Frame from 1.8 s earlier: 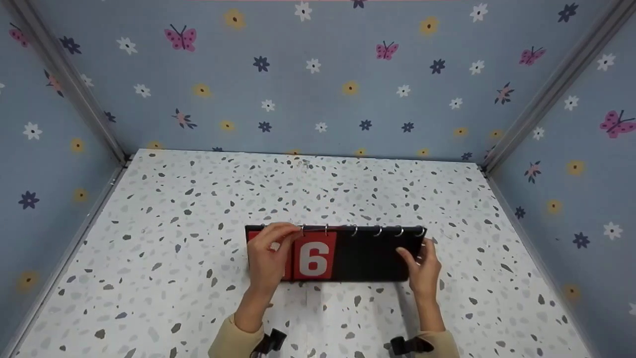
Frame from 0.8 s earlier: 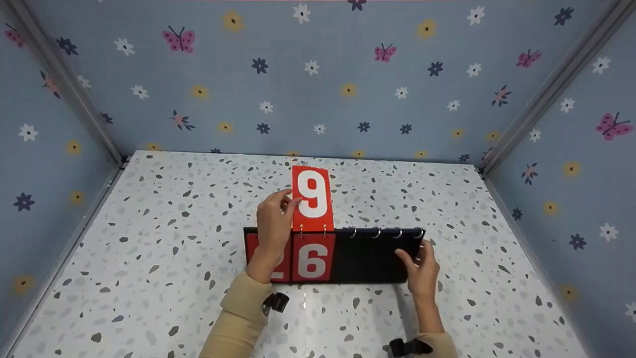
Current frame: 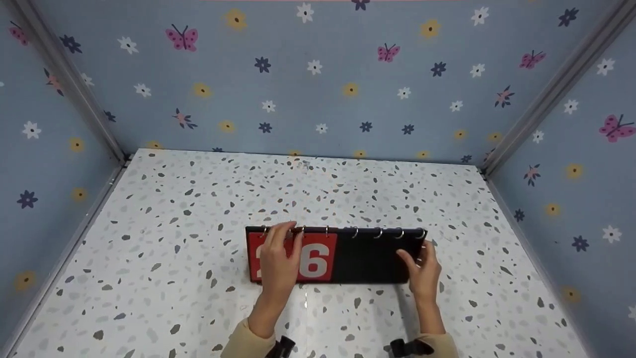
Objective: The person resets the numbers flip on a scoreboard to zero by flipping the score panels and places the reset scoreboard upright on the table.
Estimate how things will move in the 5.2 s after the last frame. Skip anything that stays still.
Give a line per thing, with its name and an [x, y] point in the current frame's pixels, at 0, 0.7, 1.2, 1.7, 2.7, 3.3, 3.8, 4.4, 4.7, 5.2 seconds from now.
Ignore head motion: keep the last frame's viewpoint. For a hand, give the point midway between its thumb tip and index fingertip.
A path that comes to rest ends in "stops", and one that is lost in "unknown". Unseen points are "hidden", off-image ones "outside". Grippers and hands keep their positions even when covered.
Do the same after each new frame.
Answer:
red number card 6: [315, 259] [315, 259] [315, 259] [316, 259] [314, 273] [317, 266] [319, 222] [316, 196] [317, 194] hidden
left hand: [294, 224] [295, 249] [294, 253] [296, 253] [290, 251] [291, 248] [289, 221] [293, 198] [294, 193] [295, 203]

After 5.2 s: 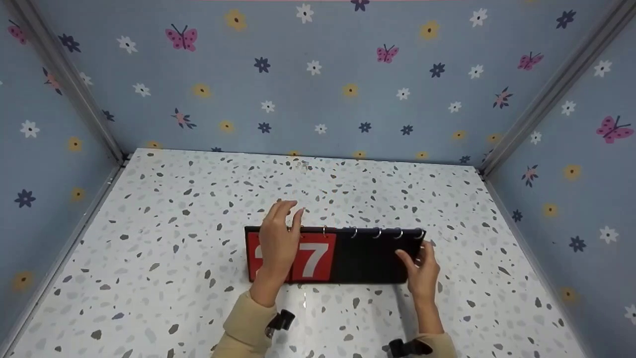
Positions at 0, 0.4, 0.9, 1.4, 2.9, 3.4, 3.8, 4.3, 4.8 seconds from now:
red number card 7: [314, 259] [314, 259] [314, 259] [314, 259] [313, 274] [317, 263] [321, 227] [318, 195] [317, 199]
left hand: [294, 202] [292, 225] [293, 245] [294, 251] [292, 251] [290, 244] [291, 222] [294, 199] [295, 195]

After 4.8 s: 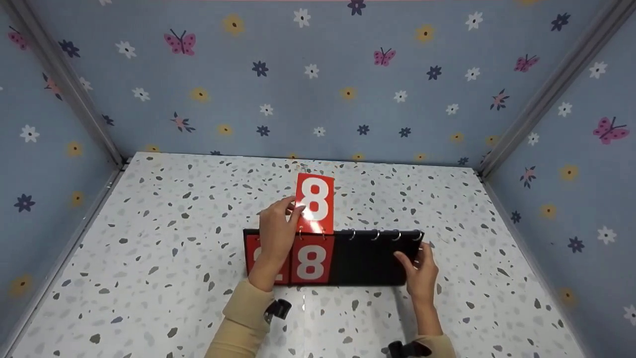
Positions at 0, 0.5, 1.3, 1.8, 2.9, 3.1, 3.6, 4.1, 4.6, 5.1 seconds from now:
red number card 8: [311, 261] [311, 261] [311, 261] [311, 261] [311, 274] [314, 275] [316, 256] [318, 222] [317, 201] [312, 197]
left hand: [294, 198] [291, 208] [290, 248] [293, 255] [290, 261] [291, 263] [289, 250] [289, 218] [294, 196] [291, 191]

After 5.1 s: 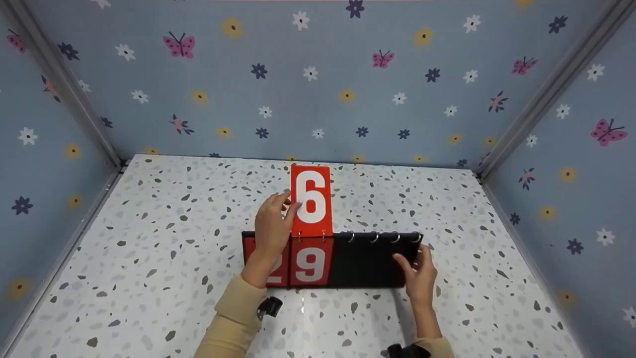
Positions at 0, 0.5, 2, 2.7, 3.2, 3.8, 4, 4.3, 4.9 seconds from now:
red number card 9: [310, 263] [310, 263] [314, 267] [313, 277] [314, 270] [315, 220] [314, 208] [312, 198] [311, 230]
left hand: [290, 193] [293, 205] [292, 255] [291, 260] [287, 255] [287, 219] [289, 208] [290, 196] [287, 198]

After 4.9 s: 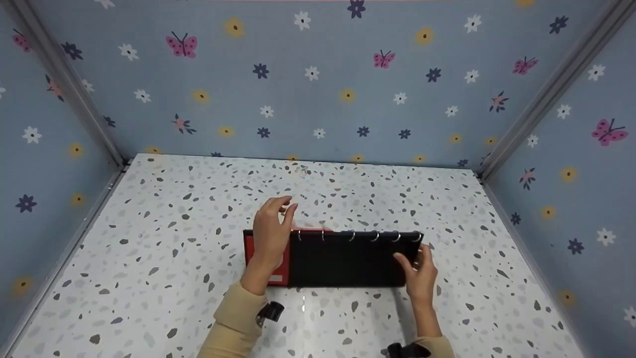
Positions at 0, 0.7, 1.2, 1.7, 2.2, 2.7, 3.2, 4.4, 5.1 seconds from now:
red number card 2: [267, 261] [267, 261] [267, 261] [267, 261] [269, 262] [267, 264] [264, 277] [265, 205] [272, 204]
left hand: [288, 197] [257, 230] [246, 248] [250, 250] [250, 252] [245, 251] [246, 254] [241, 209] [247, 198]

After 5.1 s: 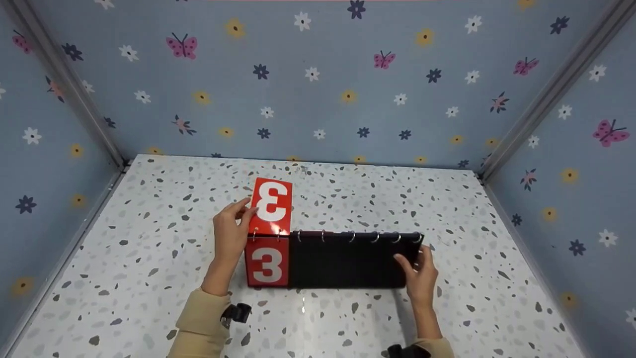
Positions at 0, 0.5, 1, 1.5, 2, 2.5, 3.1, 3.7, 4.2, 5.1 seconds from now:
red number card 3: [267, 263] [267, 263] [267, 263] [267, 263] [266, 262] [264, 264] [263, 275] [262, 276] [255, 225] [269, 198]
left hand: [247, 199] [241, 211] [240, 238] [247, 250] [247, 250] [245, 251] [244, 257] [238, 253] [236, 224] [245, 199]

